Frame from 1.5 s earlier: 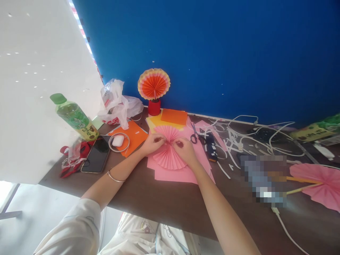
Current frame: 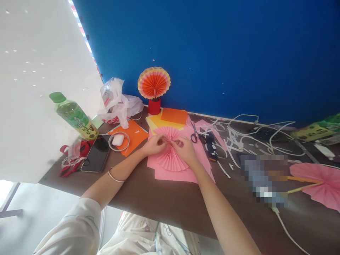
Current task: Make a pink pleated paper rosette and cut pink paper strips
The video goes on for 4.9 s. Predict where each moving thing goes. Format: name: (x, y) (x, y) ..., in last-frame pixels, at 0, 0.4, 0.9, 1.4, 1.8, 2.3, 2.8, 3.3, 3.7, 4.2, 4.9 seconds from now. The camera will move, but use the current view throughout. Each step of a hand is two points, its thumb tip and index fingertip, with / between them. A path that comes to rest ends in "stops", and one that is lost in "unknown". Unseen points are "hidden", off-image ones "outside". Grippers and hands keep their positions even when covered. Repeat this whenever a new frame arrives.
left hand: (167, 143)/(170, 141) (169, 143)/(169, 144) (172, 148)/(167, 148) (167, 142)/(167, 145) (164, 142)/(163, 145) (168, 139)/(168, 144) (168, 141)/(168, 140) stops

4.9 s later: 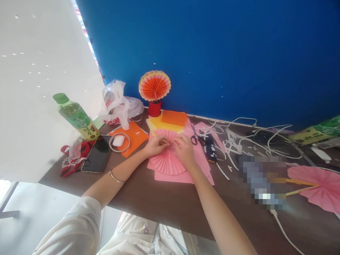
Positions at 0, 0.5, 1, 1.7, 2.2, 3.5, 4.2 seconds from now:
right hand: (174, 140)/(170, 143) (174, 143)/(169, 139) (173, 142)/(173, 143) (170, 146)/(168, 147) stops

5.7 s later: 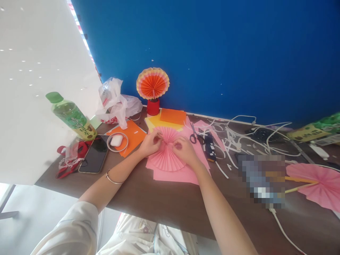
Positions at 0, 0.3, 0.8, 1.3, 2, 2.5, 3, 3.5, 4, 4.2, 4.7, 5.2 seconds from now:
pink pleated paper rosette: (167, 145) (168, 145) (167, 144) (167, 145) (168, 145) (164, 146) (165, 142) (162, 141) (160, 139) stops
black-handled scissors: (194, 134) (194, 134) (194, 134) (194, 134) (194, 134) (194, 134) (195, 134) (205, 128) (186, 140) (177, 145) (170, 144) (170, 143)
left hand: (160, 140)/(163, 136) (160, 140)/(161, 137) (164, 142)/(165, 139) (165, 144)/(164, 144) (160, 141)/(161, 145) (165, 139)/(163, 146) (164, 141)/(168, 139) (160, 136)/(161, 131) (158, 134)/(159, 131) (158, 134)/(159, 131) (158, 134)/(160, 133) (159, 134)/(161, 133)
right hand: (174, 146)/(174, 148) (176, 147)/(175, 148) (168, 143)/(168, 143) (170, 143)/(169, 144) (173, 144)/(170, 147) (172, 141)/(172, 140) (198, 136)/(201, 140) (203, 136)/(206, 135) unknown

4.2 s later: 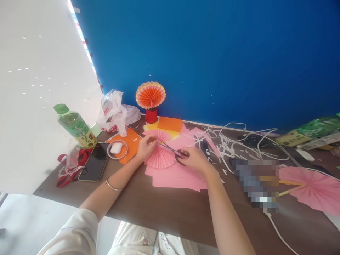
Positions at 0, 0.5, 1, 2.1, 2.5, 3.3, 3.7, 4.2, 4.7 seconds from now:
pink pleated paper rosette: (158, 145) (158, 146) (158, 146) (157, 147) (157, 147) (157, 147) (159, 149) (161, 149) (173, 157)
black-handled scissors: (174, 151) (168, 150) (167, 150) (167, 150) (166, 150) (190, 143) (196, 140) (191, 144) (194, 142)
left hand: (156, 141)/(157, 138) (156, 141)/(158, 140) (157, 141)/(159, 140) (156, 141)/(159, 141) (156, 141)/(159, 140) (140, 137)/(147, 131) (158, 145)/(153, 149) (158, 148)/(158, 152) (173, 156)/(172, 155)
right hand: (178, 157)/(185, 159) (171, 156)/(178, 159) (170, 156)/(177, 159) (169, 156)/(176, 159) (168, 157)/(175, 159) (188, 145)/(192, 149) (197, 146)/(197, 146) (186, 148)/(184, 148) (176, 154)/(176, 156)

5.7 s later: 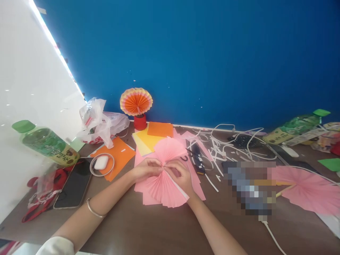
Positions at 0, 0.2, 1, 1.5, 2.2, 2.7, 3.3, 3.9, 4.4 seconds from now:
pink pleated paper rosette: (164, 169) (164, 168) (160, 154) (166, 147) (161, 143) (161, 145) (164, 147) stops
left hand: (162, 170)/(162, 166) (161, 170)/(162, 165) (157, 158)/(156, 154) (168, 181)/(162, 167) (163, 174)/(160, 173) (161, 175)/(155, 172) (159, 175)/(156, 171) stops
right hand: (167, 168)/(166, 169) (166, 169)/(166, 169) (163, 174)/(166, 175) (165, 167)/(167, 169) (168, 172)/(162, 171) (167, 176)/(159, 170) (165, 174)/(156, 170) (164, 173)/(158, 174) (165, 170)/(163, 173)

